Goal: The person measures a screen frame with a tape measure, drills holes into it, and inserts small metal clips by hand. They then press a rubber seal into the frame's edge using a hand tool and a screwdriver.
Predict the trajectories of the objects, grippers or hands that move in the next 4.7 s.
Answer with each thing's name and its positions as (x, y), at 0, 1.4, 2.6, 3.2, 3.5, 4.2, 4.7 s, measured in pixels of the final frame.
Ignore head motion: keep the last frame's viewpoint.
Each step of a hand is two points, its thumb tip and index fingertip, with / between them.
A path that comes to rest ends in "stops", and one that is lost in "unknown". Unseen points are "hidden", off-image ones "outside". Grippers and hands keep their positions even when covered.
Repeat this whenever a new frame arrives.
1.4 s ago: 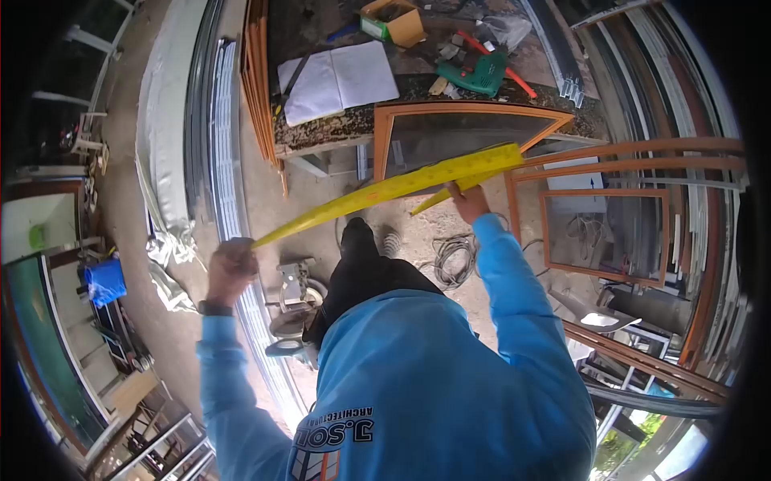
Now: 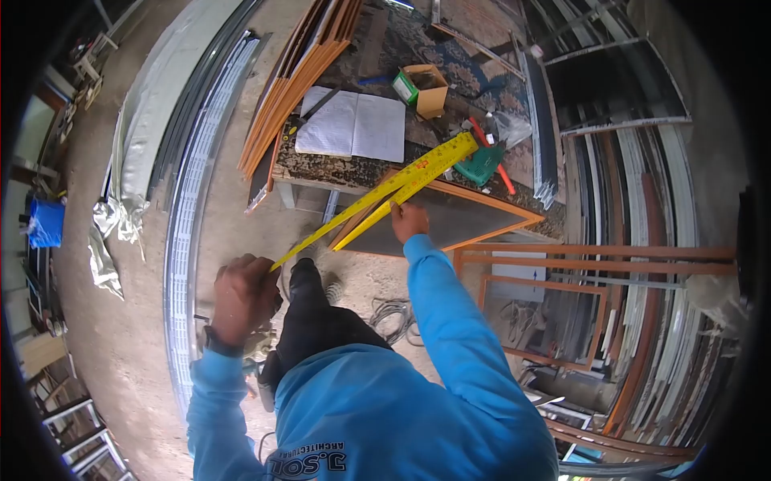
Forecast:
yellow tape measure: (373, 198) (377, 190) (398, 171) (408, 167) (403, 171) (374, 172) (315, 223)
brown-framed mesh screen: (446, 220) (442, 218) (455, 211) (454, 210) (448, 211) (448, 213) (460, 205)
left hand: (272, 271)/(269, 271) (285, 262)/(281, 264) (317, 180)/(313, 180) (313, 195)/(311, 188) (310, 229)/(307, 224) (304, 224)/(301, 220) (274, 200)/(275, 194)
right hand: (392, 203)/(398, 214) (383, 195)/(391, 207) (385, 199)/(393, 210) (385, 197)/(390, 194) (383, 198)/(389, 199) (380, 211)/(383, 212) (363, 246)/(361, 237)

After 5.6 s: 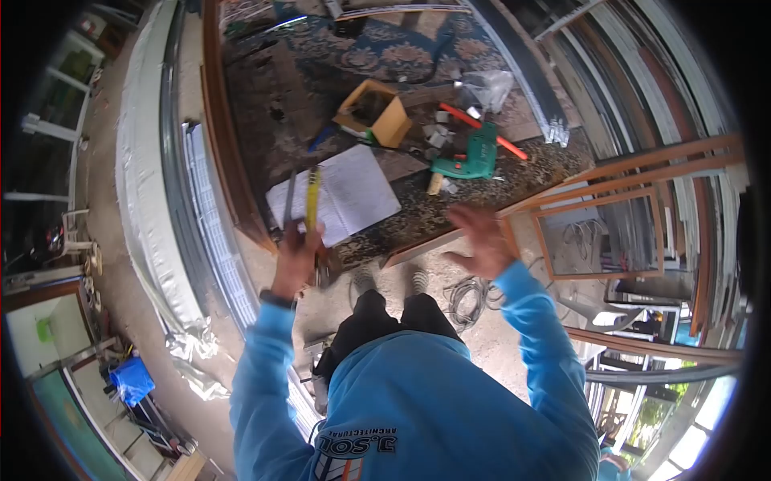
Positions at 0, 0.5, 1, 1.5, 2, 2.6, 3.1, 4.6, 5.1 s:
yellow tape measure: (311, 222) (315, 156) stops
brown-framed mesh screen: (482, 222) (516, 241) (529, 251) (534, 193) (578, 258) (486, 256) (472, 256) (456, 250) (454, 250)
green electric drill: (472, 156) (472, 156) (472, 156) (472, 156) (472, 156) (483, 151) (503, 204) (386, 297) (382, 296)
left hand: (316, 230)/(316, 228) (380, 212)/(360, 191) (530, 308)/(524, 295) (639, 253)/(657, 229) (599, 280)/(608, 264) (480, 176)/(483, 134) (504, 230)/(526, 180) (386, 316)/(391, 282) (381, 312)/(385, 277)
right hand: (447, 253)/(450, 211) (522, 259)/(533, 244) (693, 184)/(681, 166) (689, 161)/(680, 148) (618, 251)/(626, 244) (494, 264)/(492, 256) (491, 255)/(487, 253) (409, 274)/(414, 266) (410, 275)/(414, 266)

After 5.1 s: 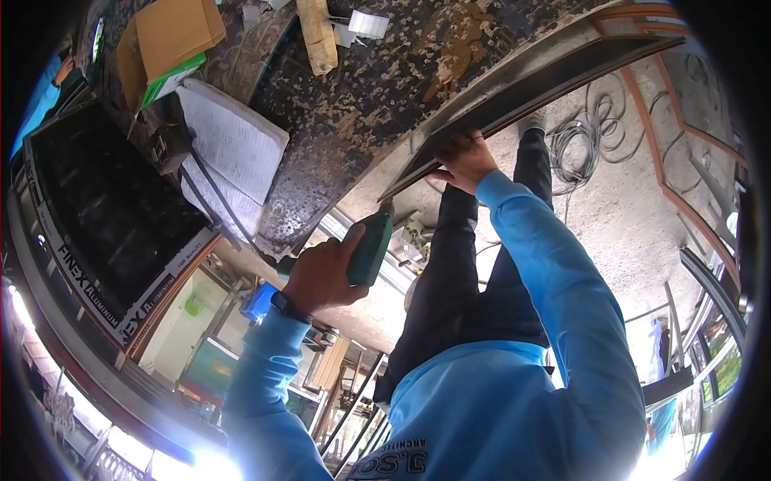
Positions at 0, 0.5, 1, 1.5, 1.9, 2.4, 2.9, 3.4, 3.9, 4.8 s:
green electric drill: (367, 249) (369, 250) (369, 251) (370, 249) (371, 247) (369, 248) (367, 254) (372, 257) (356, 336) (352, 297)
left hand: (361, 284)/(359, 224) (357, 285)/(359, 226) (356, 285)/(358, 227) (358, 281)/(359, 225) (360, 280)/(361, 225) (358, 280)/(361, 225) (358, 290)/(365, 237) (361, 292)/(366, 238) (367, 350)/(358, 304) unknown
right hand: (433, 175)/(439, 155) (434, 178)/(442, 157) (434, 177)/(443, 158) (435, 177)/(441, 158) (433, 177)/(442, 157) (435, 179)/(441, 157) (433, 176)/(443, 156) (439, 181)/(445, 159) (451, 181)/(453, 167) unknown

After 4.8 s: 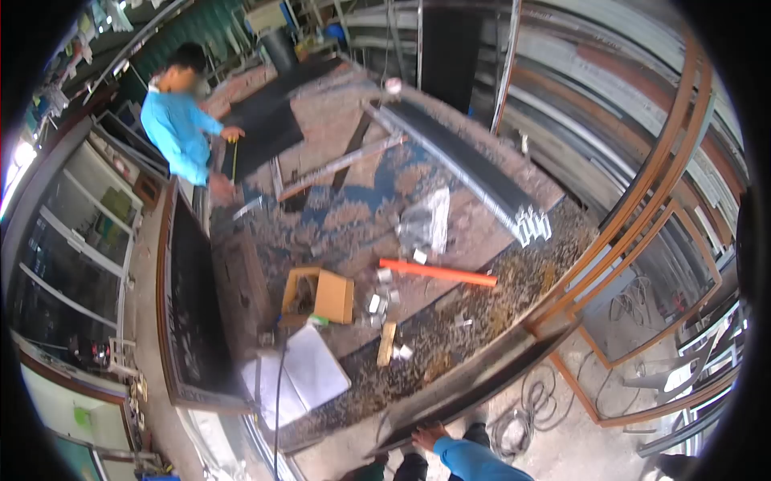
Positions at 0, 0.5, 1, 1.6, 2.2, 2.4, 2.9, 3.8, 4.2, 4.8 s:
brown-framed mesh screen: (459, 397) (455, 398) (463, 428) (524, 470) (571, 447) (574, 472) (535, 460) (524, 449) (524, 444) (526, 435)
green electric drill: (353, 472) (350, 470) (343, 473) (423, 475) (462, 450) (458, 450) (464, 453) (440, 458) (448, 451) (447, 442)

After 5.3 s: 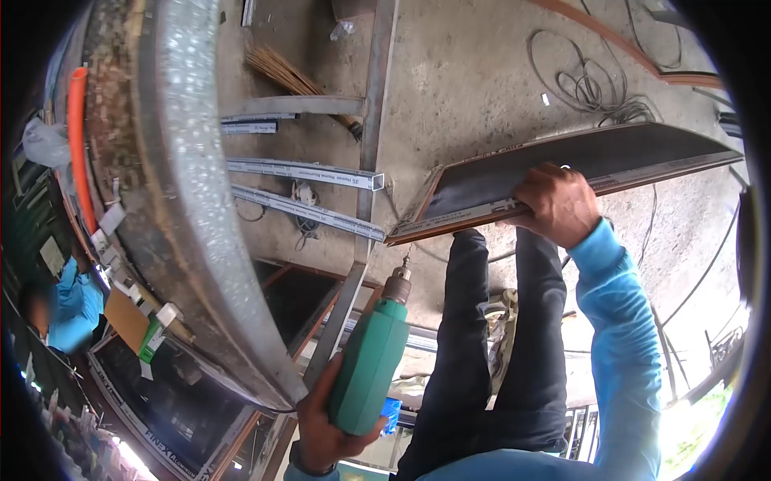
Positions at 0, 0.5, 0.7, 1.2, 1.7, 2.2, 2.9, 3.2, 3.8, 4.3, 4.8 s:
brown-framed mesh screen: (554, 171) (583, 161) (587, 162) (590, 162) (592, 166) (594, 166) (591, 167) (594, 167) (595, 170) (601, 209) (579, 225)
green electric drill: (370, 363) (357, 348) (361, 351) (361, 343) (366, 337) (388, 339) (400, 345) (399, 346) (336, 404) outside (63, 286)
left hand: (383, 417)/(339, 352) (367, 410)/(326, 338) (372, 416)/(330, 340) (373, 407)/(331, 331) (376, 395)/(342, 326) (403, 399)/(368, 326) (417, 408)/(387, 333) (420, 405)/(383, 330) (358, 478)/(308, 403) unknown
right hand: (509, 221)/(525, 196) (504, 211)/(519, 181) (504, 210)/(519, 181) (503, 213)/(520, 186) (502, 217)/(523, 190) (503, 219)/(525, 194) (502, 220)/(522, 196) (505, 221)/(525, 197) (502, 220)/(525, 195) (526, 267)/(523, 240) (532, 287)/(533, 257)

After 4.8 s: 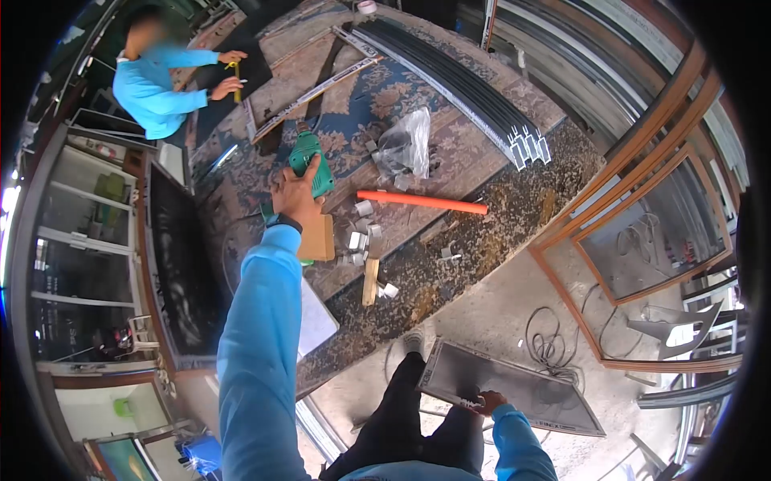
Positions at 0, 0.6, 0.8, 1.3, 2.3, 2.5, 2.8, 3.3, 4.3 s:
small black clip: hidden hidden hidden (398, 145) (400, 254) (418, 276) (425, 276) (405, 281) (434, 289)
left hand: (321, 200)/(317, 155) (392, 149)/(380, 134) (378, 134)/(379, 132) (383, 141)/(381, 140) (395, 254)/(396, 248) (393, 277)/(394, 268) (331, 288)/(326, 281) (286, 267)/(284, 259) (363, 261)/(355, 252)
right hand: (472, 405)/(478, 394) (404, 160)/(405, 148) (394, 157)/(385, 148) (399, 147)/(403, 145) (407, 249)/(408, 248) (419, 275)/(420, 271) (427, 282)/(427, 273) (411, 286)/(407, 275) (441, 297)/(438, 287)

